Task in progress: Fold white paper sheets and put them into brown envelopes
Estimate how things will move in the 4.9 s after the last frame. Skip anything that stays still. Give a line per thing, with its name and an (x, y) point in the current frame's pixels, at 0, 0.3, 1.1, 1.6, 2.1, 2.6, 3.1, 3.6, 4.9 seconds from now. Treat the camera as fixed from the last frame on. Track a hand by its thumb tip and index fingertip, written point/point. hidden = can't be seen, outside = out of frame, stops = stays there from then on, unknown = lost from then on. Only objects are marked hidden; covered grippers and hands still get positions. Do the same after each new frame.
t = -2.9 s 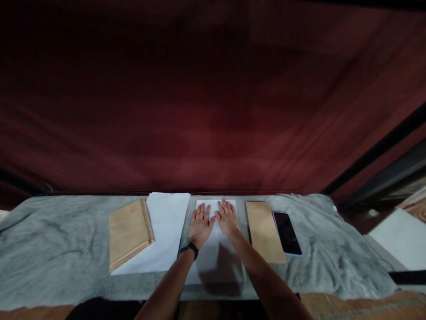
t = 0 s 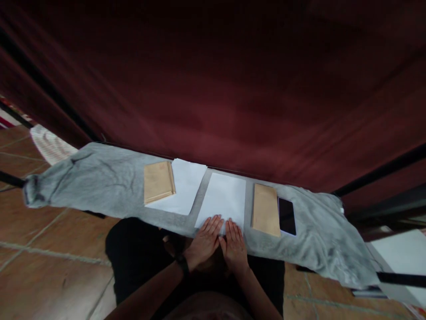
left hand: (218, 238)/(225, 223) (215, 243)/(217, 224) (212, 244)/(216, 224) (226, 225)/(226, 210) (219, 214)/(219, 201) (218, 212)/(216, 199) (230, 203)/(227, 191) (225, 188)/(222, 177) (245, 196)/(248, 189)
right hand: (222, 238)/(225, 223) (229, 243)/(234, 227) (221, 226)/(223, 213) (226, 225)/(228, 212) (227, 219)/(228, 208) (229, 215)/(235, 204) stops

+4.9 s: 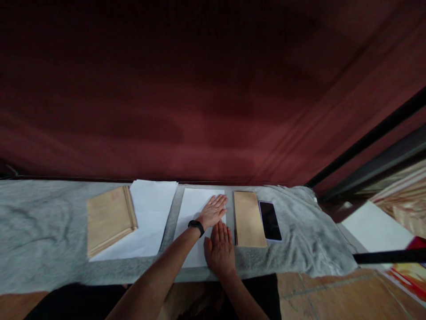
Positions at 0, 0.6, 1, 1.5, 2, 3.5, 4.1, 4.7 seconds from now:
left hand: (225, 210)/(228, 200) (221, 229)/(224, 216) (209, 245)/(211, 227) (194, 258)/(193, 237) (192, 267)/(195, 246) (199, 252)/(201, 235) (182, 261)/(177, 243) (174, 270)/(187, 254)
right hand: (209, 239)/(216, 224) (211, 242)/(213, 227) (213, 242)/(216, 225) (212, 257)/(218, 237) (215, 278)/(221, 253) (207, 250)/(207, 235) (214, 262)/(221, 243) (217, 272)/(221, 252)

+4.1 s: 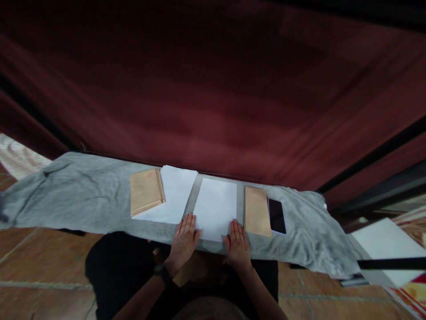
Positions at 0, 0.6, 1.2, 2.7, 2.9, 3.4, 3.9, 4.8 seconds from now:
left hand: (199, 232)/(196, 218) (191, 238)/(201, 229) (186, 240)/(198, 232) (188, 242)/(203, 233) (191, 241)/(204, 232) (193, 238)/(206, 229) (195, 240)/(205, 230) (199, 244)/(205, 228)
right hand: (224, 238)/(232, 223) (226, 246)/(231, 230) (227, 248)/(230, 232) (216, 211)/(217, 201) (213, 210)/(213, 200) (213, 200)/(214, 192) (213, 194)/(215, 186) (219, 218)/(220, 206)

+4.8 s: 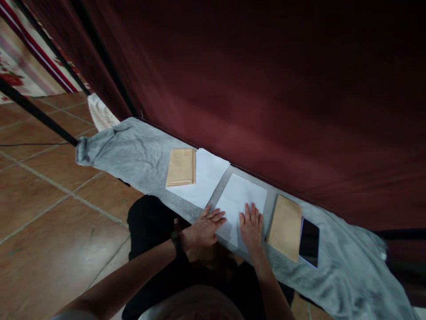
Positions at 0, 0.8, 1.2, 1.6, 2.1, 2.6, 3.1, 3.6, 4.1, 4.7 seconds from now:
left hand: (218, 235)/(227, 221) (240, 211)/(241, 198) (238, 210)/(239, 196) (235, 209)/(236, 196) (231, 219)/(231, 204) (224, 238)/(233, 225) (216, 235)/(223, 237) (217, 211)/(216, 194) (216, 208)/(218, 195) (216, 209)/(222, 201)
right hand: (243, 217)/(246, 205) (243, 217)/(246, 206) (241, 221)/(243, 210) (241, 236)/(246, 223) (244, 244)/(251, 230) (245, 247)/(252, 232) (254, 265)/(250, 246) (258, 238)/(252, 240) (256, 236)/(260, 226) (256, 237)/(258, 225)

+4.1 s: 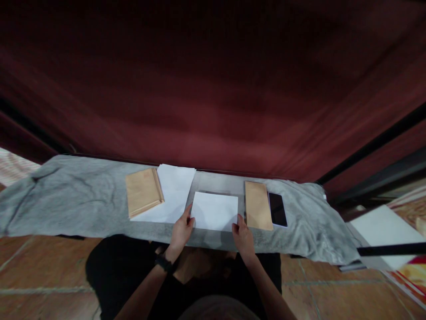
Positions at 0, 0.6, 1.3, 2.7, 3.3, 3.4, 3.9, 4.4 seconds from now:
left hand: (192, 218)/(191, 205) (192, 219)/(196, 209) (192, 219)/(197, 211) (212, 211)/(213, 199) (207, 209)/(203, 197) (204, 208)/(200, 198) (218, 219)/(218, 206) (212, 220)/(217, 207)
right hand: (236, 226)/(237, 216) (236, 227)/(235, 215) (214, 217)/(217, 205) (217, 209)/(220, 200) (225, 212)/(232, 201) (225, 212)/(232, 201) (226, 212)/(232, 202) (218, 216)/(219, 205)

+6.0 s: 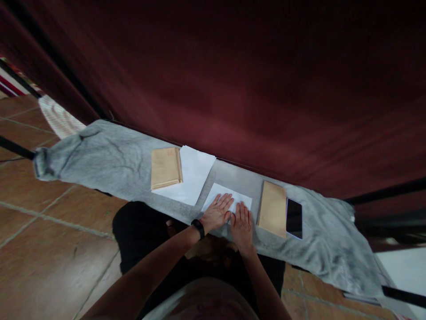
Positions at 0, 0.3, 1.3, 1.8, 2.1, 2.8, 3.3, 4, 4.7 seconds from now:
left hand: (230, 213)/(234, 201) (227, 206)/(230, 195) (220, 197)/(222, 186) (217, 198)/(215, 187) (211, 202)/(211, 191) (213, 210)/(212, 198) (215, 200)/(214, 199) (217, 205)/(211, 190) (222, 212)/(225, 201)
right hand: (233, 216)/(237, 204) (233, 217)/(238, 205) (230, 205)/(235, 195) (236, 212)/(244, 201) (237, 212)/(245, 202) (232, 222)/(239, 210) (224, 223)/(233, 209) (245, 213)/(237, 211) (229, 215)/(229, 203)

